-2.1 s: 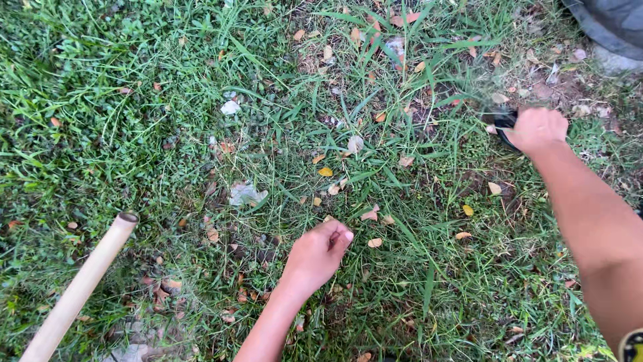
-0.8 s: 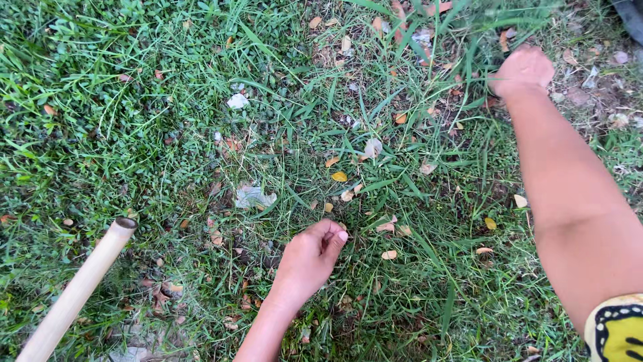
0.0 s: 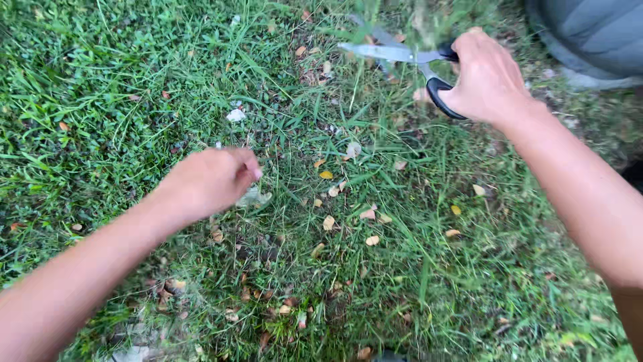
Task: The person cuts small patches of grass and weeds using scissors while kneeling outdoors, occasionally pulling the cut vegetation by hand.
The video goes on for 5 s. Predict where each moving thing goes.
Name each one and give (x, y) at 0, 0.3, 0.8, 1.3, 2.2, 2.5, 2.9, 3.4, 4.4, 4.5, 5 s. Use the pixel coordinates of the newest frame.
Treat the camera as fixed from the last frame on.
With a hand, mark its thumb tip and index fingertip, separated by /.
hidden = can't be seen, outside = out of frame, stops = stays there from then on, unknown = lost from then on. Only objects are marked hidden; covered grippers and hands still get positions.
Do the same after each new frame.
black-handled scissors: (418, 58) (485, 56) (611, 72) (427, 135) (492, 84) (513, 86) (491, 56) (518, 78) (466, 6) outside outside
left hand: (255, 173)/(257, 172) (233, 166)/(232, 160) (233, 145)/(228, 136) (228, 150)/(222, 145) (369, 94)/(362, 93) (363, 97)/(357, 97) (371, 93)/(365, 94) (364, 91)/(360, 91) (348, 89)/(343, 91) (345, 89)/(340, 90) (340, 87)/(335, 88)
right hand: (427, 89)/(464, 65) (494, 90)/(548, 55) (572, 100)/(641, 66) (418, 156)/(445, 137) (483, 99)/(521, 91) (497, 97)/(524, 99) (474, 65)/(516, 61) (501, 87)/(539, 85) (462, 25)/(486, 23) (458, 13)/(484, 12) (431, 8)/outside

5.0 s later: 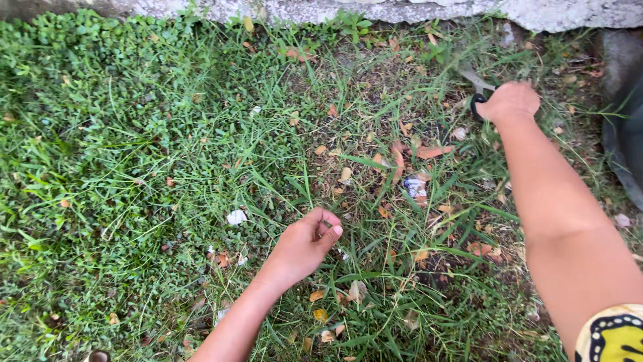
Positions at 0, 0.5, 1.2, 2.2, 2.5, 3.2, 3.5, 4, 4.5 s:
black-handled scissors: (479, 86) (474, 82) (440, 68) (505, 160) (474, 143) (495, 183) (566, 219) (473, 205) (513, 214)
left hand: (339, 231)/(335, 225) (304, 188)/(300, 175) (292, 189)/(290, 181) (287, 226)/(288, 214) (271, 248)/(272, 234) (280, 264)/(282, 250) (277, 268)/(279, 253) (285, 272)/(287, 257) (285, 273)/(287, 259)
right hand: (472, 106)/(511, 96) (461, 106)/(508, 91) (433, 92)/(471, 74) (496, 183)/(535, 176) (475, 164)/(499, 161) (499, 199)/(524, 198) (540, 239)/(585, 232) (480, 226)/(502, 217) (501, 234)/(546, 228)

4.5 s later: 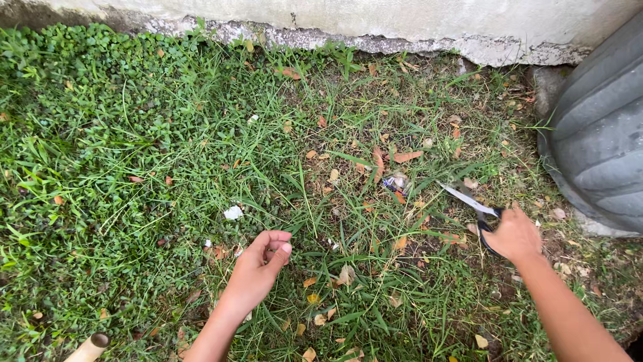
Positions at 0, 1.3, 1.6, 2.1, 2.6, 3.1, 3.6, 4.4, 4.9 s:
black-handled scissors: (481, 210) (427, 177) (436, 124) (394, 133) (385, 151) (374, 147) (361, 139) (314, 142) (295, 140)
left hand: (289, 248)/(290, 238) (275, 251)/(275, 241) (271, 250)/(272, 240) (264, 255)/(264, 245) (260, 260)/(261, 251) (247, 260)/(248, 250) (183, 266)/(185, 255) (135, 208)/(142, 201) (165, 190)/(167, 185)
right hand: (472, 227)/(509, 221) (435, 192)/(453, 178) (427, 154)/(460, 146) (401, 143)/(416, 136) (382, 175)/(413, 151) (373, 164)/(379, 127) (359, 159)/(377, 136) (317, 171)/(343, 137) (295, 158)/(318, 142)

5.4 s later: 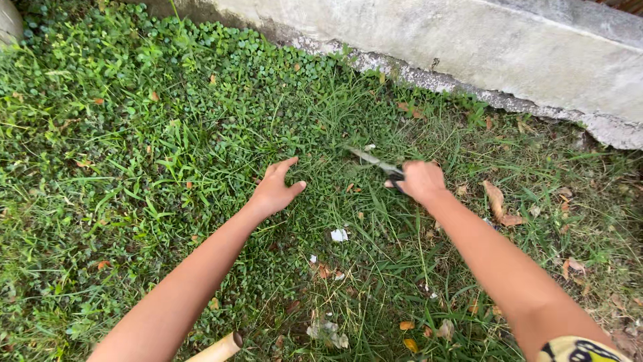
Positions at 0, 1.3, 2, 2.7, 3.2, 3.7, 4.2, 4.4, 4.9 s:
black-handled scissors: (389, 170) (402, 199) (416, 227) (373, 222) (395, 199) (409, 190) (440, 259) (445, 247) (442, 285)
left hand: (303, 186)/(294, 159) (327, 176)/(327, 174) (331, 234)/(332, 220) (318, 211)/(318, 209) (318, 206)/(320, 204) (319, 199)/(320, 194) (354, 220)/(357, 212) (359, 226)/(360, 219) (341, 232)/(342, 225)
right hand: (388, 187)/(411, 178) (407, 214)/(427, 202) (425, 246)/(441, 225) (383, 238)/(398, 219) (409, 216)/(420, 198) (411, 212)/(437, 194) (453, 270)/(467, 258) (447, 263)/(468, 260) (460, 298)/(470, 283)

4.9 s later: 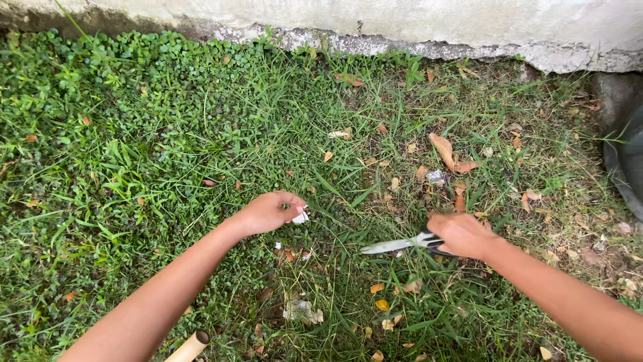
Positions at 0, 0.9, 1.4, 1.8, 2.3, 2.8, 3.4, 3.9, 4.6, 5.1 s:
black-handled scissors: (416, 241) (441, 220) (437, 226) (450, 259) (522, 226) (493, 281) (479, 256) (511, 287) (557, 263) (493, 302)
left hand: (301, 213)/(305, 206) (326, 210)/(328, 203) (319, 189)/(328, 181) (304, 182)/(308, 173) (363, 281)/(356, 277) (422, 249)/(408, 237) (413, 226)/(406, 219) (432, 283)/(430, 282) (471, 317)/(466, 288) (435, 249)/(432, 245)
right hand: (435, 250)/(442, 234) (443, 242)/(456, 217) (442, 251)/(455, 234) (464, 271)/(474, 252) (514, 254)/(543, 249) (506, 310)/(516, 274) (486, 280)/(508, 272) (528, 310)/(540, 279) (559, 285)/(578, 264) (517, 319)/(519, 294)

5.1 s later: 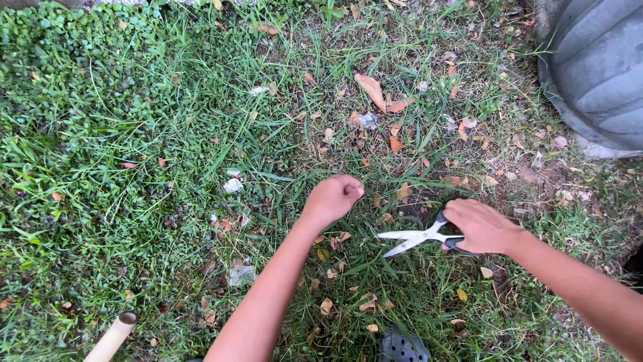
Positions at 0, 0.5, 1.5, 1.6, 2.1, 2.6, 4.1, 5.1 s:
black-handled scissors: (428, 234) (461, 196) (379, 71) (385, 73) (402, 76) (407, 39) (326, 65) (285, 87)
left hand: (362, 193)/(361, 190) (376, 263)/(360, 246) (277, 132)/(278, 133) (260, 130)/(262, 130) (248, 104)/(238, 94) (241, 94)/(241, 90) (193, 114)/(195, 105) (222, 104)/(216, 93)
right hand: (449, 245)/(450, 222) (458, 220)/(472, 200) (372, 85)/(401, 78) (376, 88)/(405, 83) (394, 96)/(425, 81) (392, 48)/(405, 58) (328, 89)/(352, 65) (296, 92)/(306, 81)

